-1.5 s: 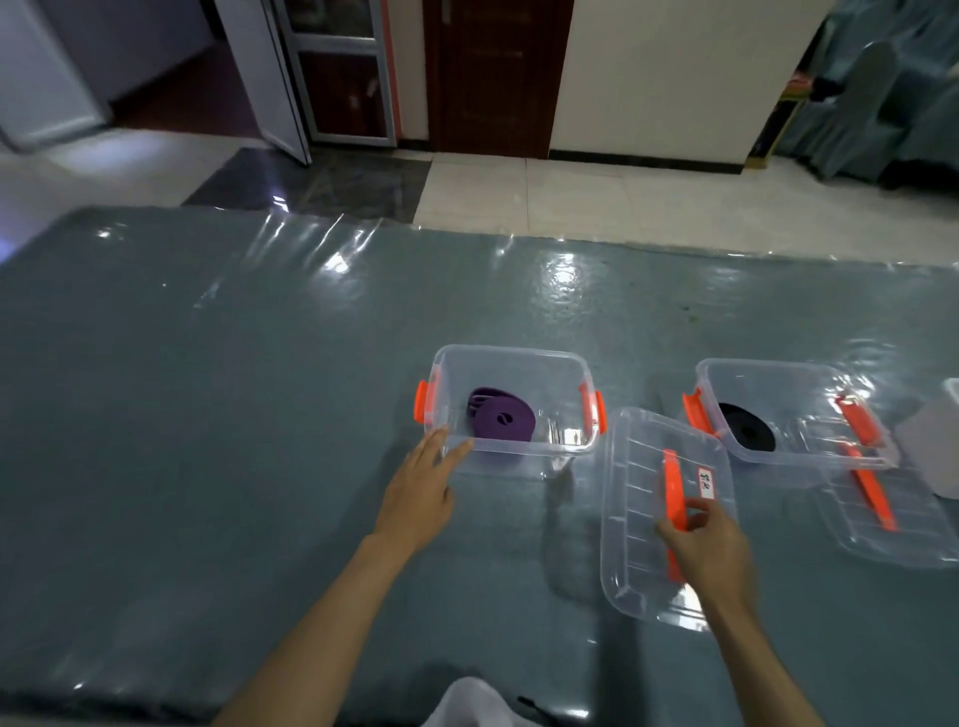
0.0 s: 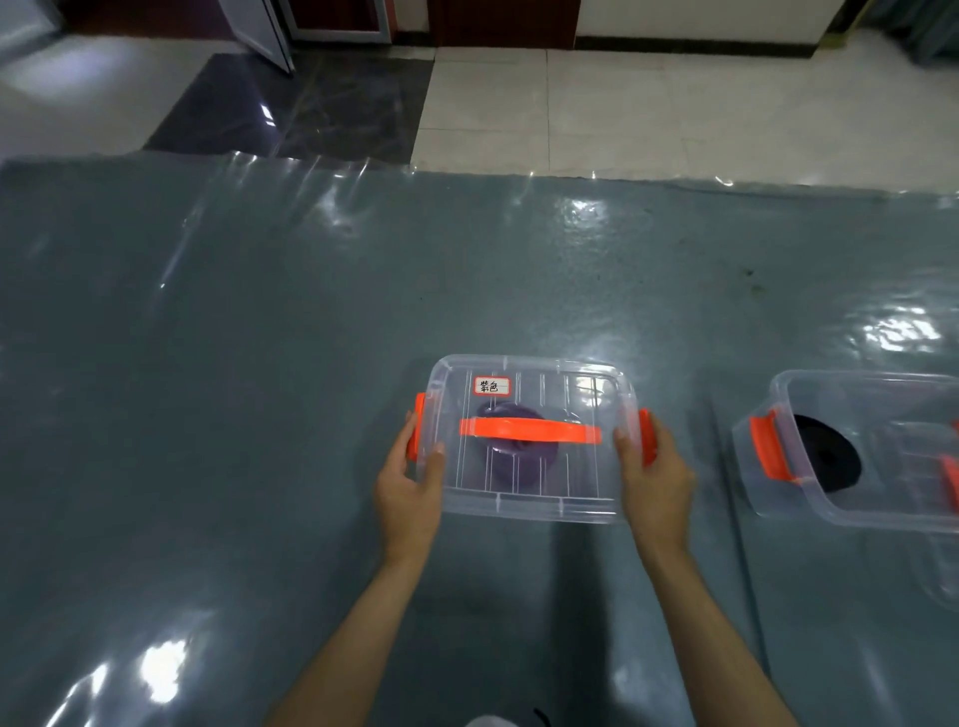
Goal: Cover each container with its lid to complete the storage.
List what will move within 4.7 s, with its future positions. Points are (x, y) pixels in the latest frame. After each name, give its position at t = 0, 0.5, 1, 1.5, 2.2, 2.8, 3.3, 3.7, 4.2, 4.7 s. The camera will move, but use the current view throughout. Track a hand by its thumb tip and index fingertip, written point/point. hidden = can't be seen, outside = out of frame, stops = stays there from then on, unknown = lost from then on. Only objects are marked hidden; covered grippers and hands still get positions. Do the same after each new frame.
clear lid with orange handle: (530, 435) (528, 423) (487, 412) stops
clear lid with orange handle: (941, 517) (941, 517) (941, 517) (941, 517) outside outside outside outside (931, 452) (874, 447)
left hand: (438, 448)/(414, 417) (428, 465)/(432, 427) (575, 630)/(590, 611) (764, 618)/(782, 571) (861, 594)/(880, 510) (865, 592)/(891, 512) (832, 586)/(881, 512) (850, 580)/(873, 512) (905, 555)/(895, 507) (813, 446)/(760, 422)
right hand: (623, 433)/(647, 414) (633, 456)/(631, 425) (740, 633)/(732, 615) (922, 642)/(902, 623) outside outside outside outside (958, 473)/(952, 440) outside/(946, 418)

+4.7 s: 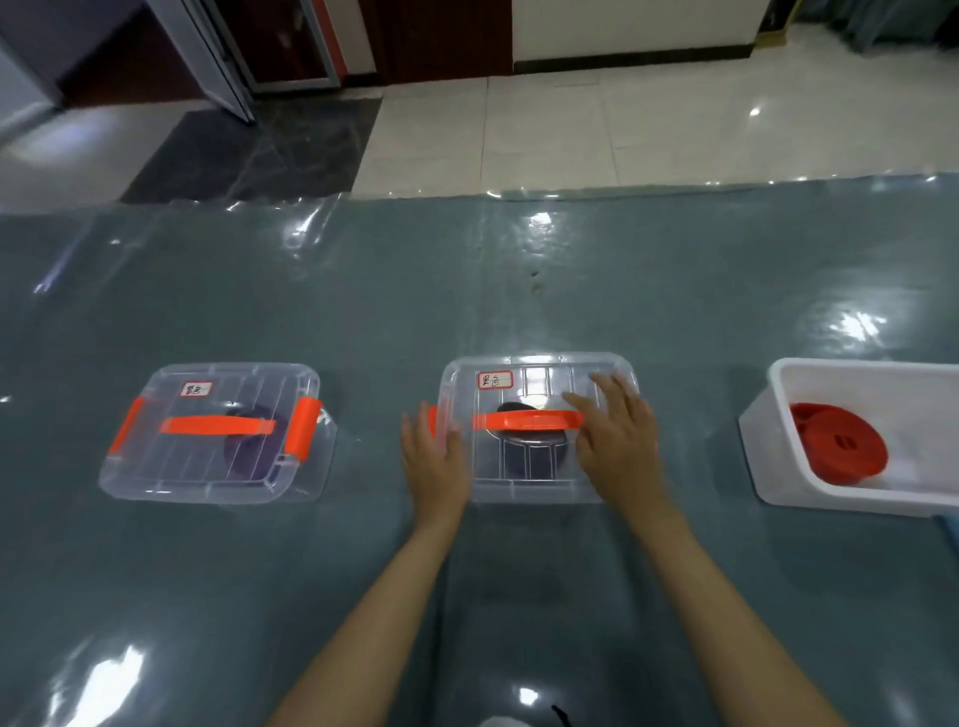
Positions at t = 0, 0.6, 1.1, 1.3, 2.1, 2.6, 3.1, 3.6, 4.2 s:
blue lid with orange handle: (952, 534) (952, 534) (952, 534) (952, 534) (952, 534) outside outside (878, 419) (871, 431)
left hand: (452, 426)/(427, 408) (448, 430)/(442, 407) (458, 584)/(462, 571) (492, 627)/(497, 623) (800, 593)/(806, 534) (830, 562)/(863, 483) (821, 566)/(866, 484) (854, 526)/(843, 476) (837, 443)/(797, 407)
right hand: (592, 429)/(576, 395) (636, 422)/(639, 398) (654, 564)/(646, 546) (700, 627)/(691, 612) outside outside outside outside outside

